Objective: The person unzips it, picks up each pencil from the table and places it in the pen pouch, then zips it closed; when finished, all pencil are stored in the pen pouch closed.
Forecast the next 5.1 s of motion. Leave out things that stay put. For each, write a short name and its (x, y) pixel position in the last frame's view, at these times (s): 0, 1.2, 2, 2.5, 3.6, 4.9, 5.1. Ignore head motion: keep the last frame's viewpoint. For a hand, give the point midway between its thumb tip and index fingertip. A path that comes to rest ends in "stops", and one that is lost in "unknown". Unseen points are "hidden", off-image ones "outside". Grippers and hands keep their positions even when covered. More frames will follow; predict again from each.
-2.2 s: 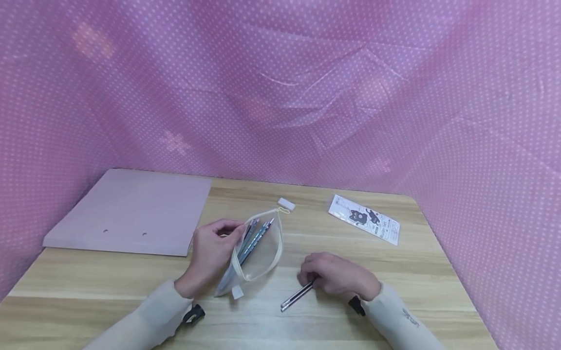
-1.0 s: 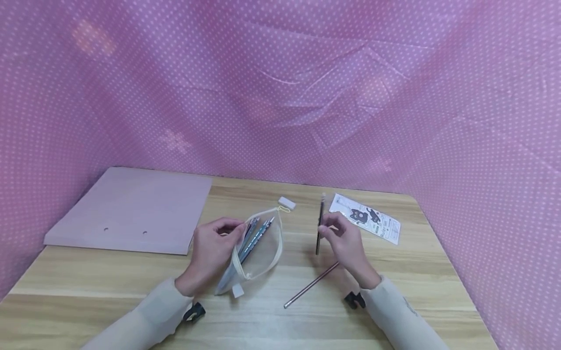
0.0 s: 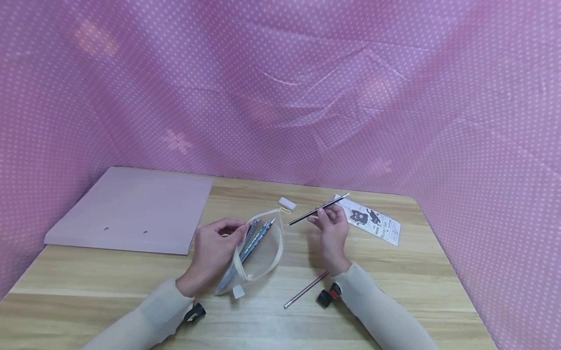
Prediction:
black pencil: (319, 209) (265, 237) (259, 241) (253, 248) hidden hidden hidden
pink pencil: (313, 284) (313, 284) (313, 284) (313, 284) (313, 284) (304, 270) (306, 260)
right hand: (318, 208) (267, 232) (256, 245) (264, 234) (302, 250) (298, 275) (299, 253)

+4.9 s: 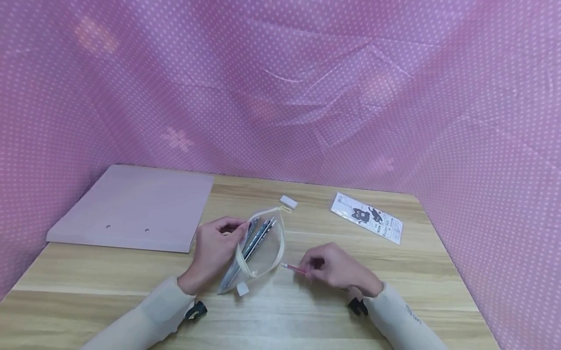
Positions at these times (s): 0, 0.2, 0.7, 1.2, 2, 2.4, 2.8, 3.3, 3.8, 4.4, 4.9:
translucent mesh zipper pen pouch: (255, 250) (255, 250) (254, 250) (255, 250) (254, 249) (253, 250) (253, 250) (255, 251) (257, 252) (257, 258) (258, 262)
pink pencil: (307, 273) (310, 263) (299, 228) (282, 222) (260, 235) (255, 239) (252, 247) hidden hidden hidden hidden
left hand: (244, 224) (244, 224) (244, 224) (244, 224) (244, 224) (243, 223) (245, 225) (244, 224) (245, 226) (255, 213) (274, 209)
right hand: (299, 274) (301, 252) (306, 218) (290, 217) (258, 234) (257, 235) (257, 235) (268, 222) (279, 204) (275, 210) (277, 205)

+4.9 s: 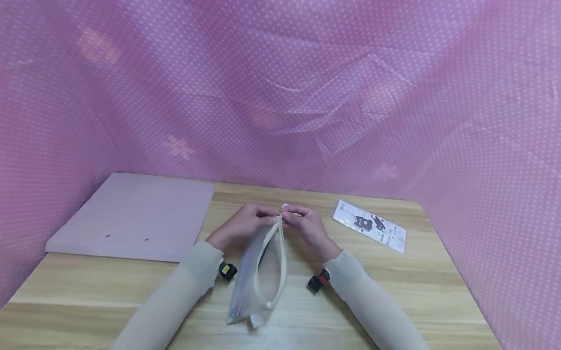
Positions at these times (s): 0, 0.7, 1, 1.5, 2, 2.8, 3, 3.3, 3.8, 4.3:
translucent mesh zipper pen pouch: (259, 271) (273, 279) (272, 278) (274, 272) (272, 264) (267, 253) (266, 250) (269, 249) (277, 262) (272, 275)
left hand: (276, 217) (274, 219) (272, 218) (267, 212) (260, 206) (249, 199) (246, 199) (241, 201) (229, 231) (225, 247)
right hand: (278, 212) (276, 213) (277, 218) (278, 230) (282, 247) (297, 264) (297, 267) (304, 265) (322, 247) (314, 252)

